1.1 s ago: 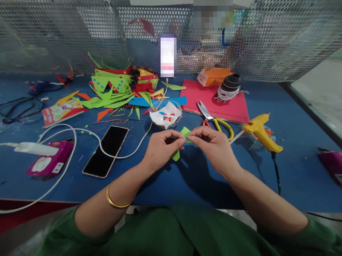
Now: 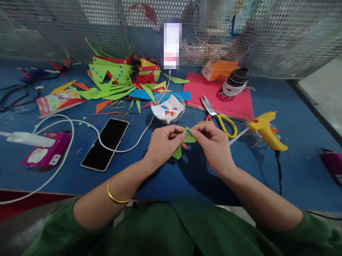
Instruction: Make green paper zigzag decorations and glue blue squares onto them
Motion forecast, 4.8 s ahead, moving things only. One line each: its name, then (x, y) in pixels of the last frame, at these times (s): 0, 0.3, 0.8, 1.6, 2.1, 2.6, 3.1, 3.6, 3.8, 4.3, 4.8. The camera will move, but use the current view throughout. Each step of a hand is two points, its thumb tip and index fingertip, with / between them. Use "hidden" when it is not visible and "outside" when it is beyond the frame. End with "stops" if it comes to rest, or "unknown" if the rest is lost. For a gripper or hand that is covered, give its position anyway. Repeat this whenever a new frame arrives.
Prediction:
right hand: (191, 130)/(192, 133) (191, 131)/(193, 133) (191, 131)/(193, 134) (192, 131)/(190, 131) (193, 132)/(191, 132) (195, 128)/(199, 120) (192, 135)/(193, 125) (192, 136)/(193, 126) (191, 137)/(192, 126) (195, 133)/(195, 125) (192, 133)/(190, 130)

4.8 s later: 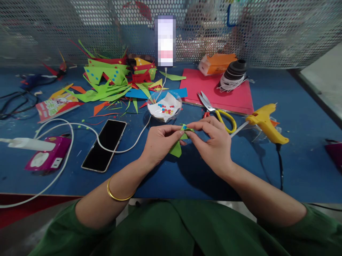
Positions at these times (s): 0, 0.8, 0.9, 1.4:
green zigzag paper piece: (180, 140) (180, 137) stops
right hand: (189, 130)/(186, 128) (191, 129)/(192, 120) (192, 127)/(193, 119) (257, 128)/(269, 125)

